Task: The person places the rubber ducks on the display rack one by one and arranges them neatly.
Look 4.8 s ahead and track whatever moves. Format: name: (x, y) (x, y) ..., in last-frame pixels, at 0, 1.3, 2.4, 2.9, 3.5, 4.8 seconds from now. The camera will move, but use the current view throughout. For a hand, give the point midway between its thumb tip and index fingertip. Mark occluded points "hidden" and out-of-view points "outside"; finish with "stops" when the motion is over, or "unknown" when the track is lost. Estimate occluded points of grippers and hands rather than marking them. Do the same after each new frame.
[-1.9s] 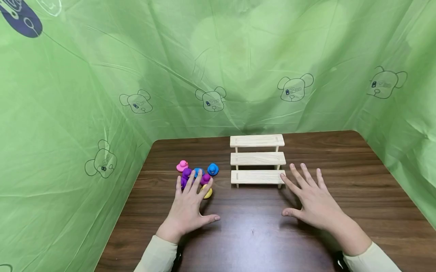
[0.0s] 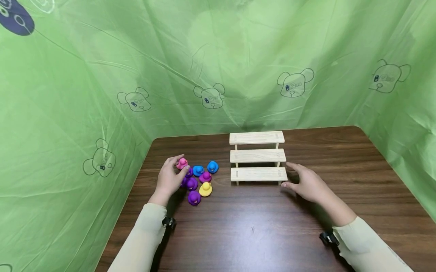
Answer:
pink rubber duck: (182, 163) (182, 162) (197, 150) (218, 139) (243, 134) (275, 134)
left hand: (184, 161) (179, 164) (195, 149) (216, 138) (242, 132) (276, 133)

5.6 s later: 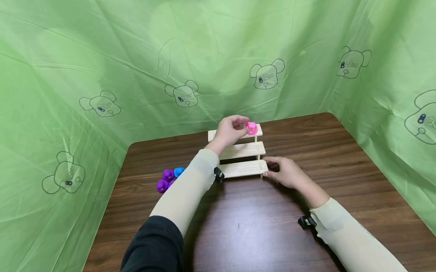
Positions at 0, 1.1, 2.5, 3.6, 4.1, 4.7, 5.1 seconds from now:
left hand: (249, 125) (221, 130) (166, 164) (166, 175) (167, 175) (166, 175) (164, 169)

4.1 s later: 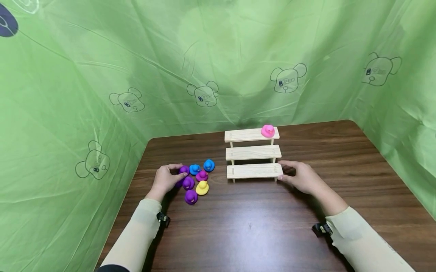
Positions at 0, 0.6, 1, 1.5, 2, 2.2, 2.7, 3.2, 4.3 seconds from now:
purple rubber duck: (184, 172) (184, 171) (183, 165) (185, 157) (192, 151) (197, 148) (214, 139) (223, 134) (246, 132)
left hand: (183, 171) (182, 170) (181, 165) (184, 157) (190, 150) (195, 147) (212, 138) (222, 132) (246, 130)

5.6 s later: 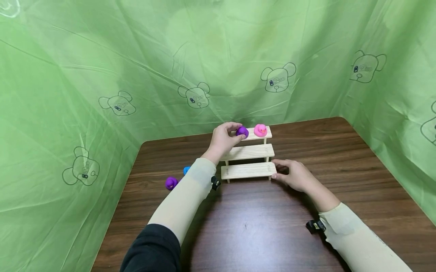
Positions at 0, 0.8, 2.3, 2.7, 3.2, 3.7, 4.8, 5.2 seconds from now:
left hand: (243, 131) (231, 131) (177, 163) (172, 178) (170, 183) (170, 183) (169, 182) (168, 174)

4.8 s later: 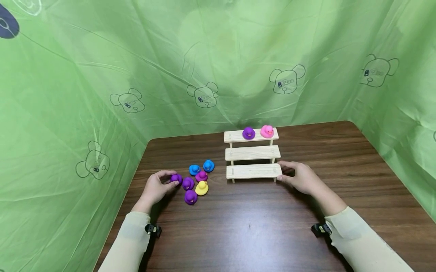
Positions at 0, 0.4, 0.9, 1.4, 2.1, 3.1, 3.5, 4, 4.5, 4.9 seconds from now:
purple rubber duck: (176, 179) (177, 173) (180, 165) (185, 157) (197, 148) (220, 138) (227, 135) (231, 135) stops
left hand: (175, 179) (174, 172) (178, 165) (184, 157) (195, 147) (219, 136) (227, 133) (231, 133) stops

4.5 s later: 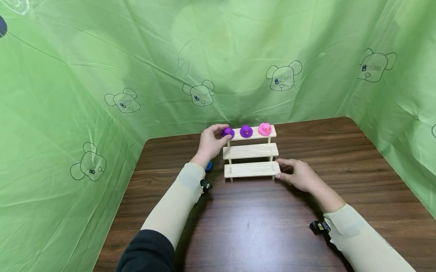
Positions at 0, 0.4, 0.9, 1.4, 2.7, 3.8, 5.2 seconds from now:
blue rubber duck: (208, 166) (208, 166) (208, 166) (208, 166) (206, 164) (206, 164) (210, 156)
left hand: (229, 131) (229, 131) (228, 130) (216, 134) (206, 164) (205, 163) (209, 155)

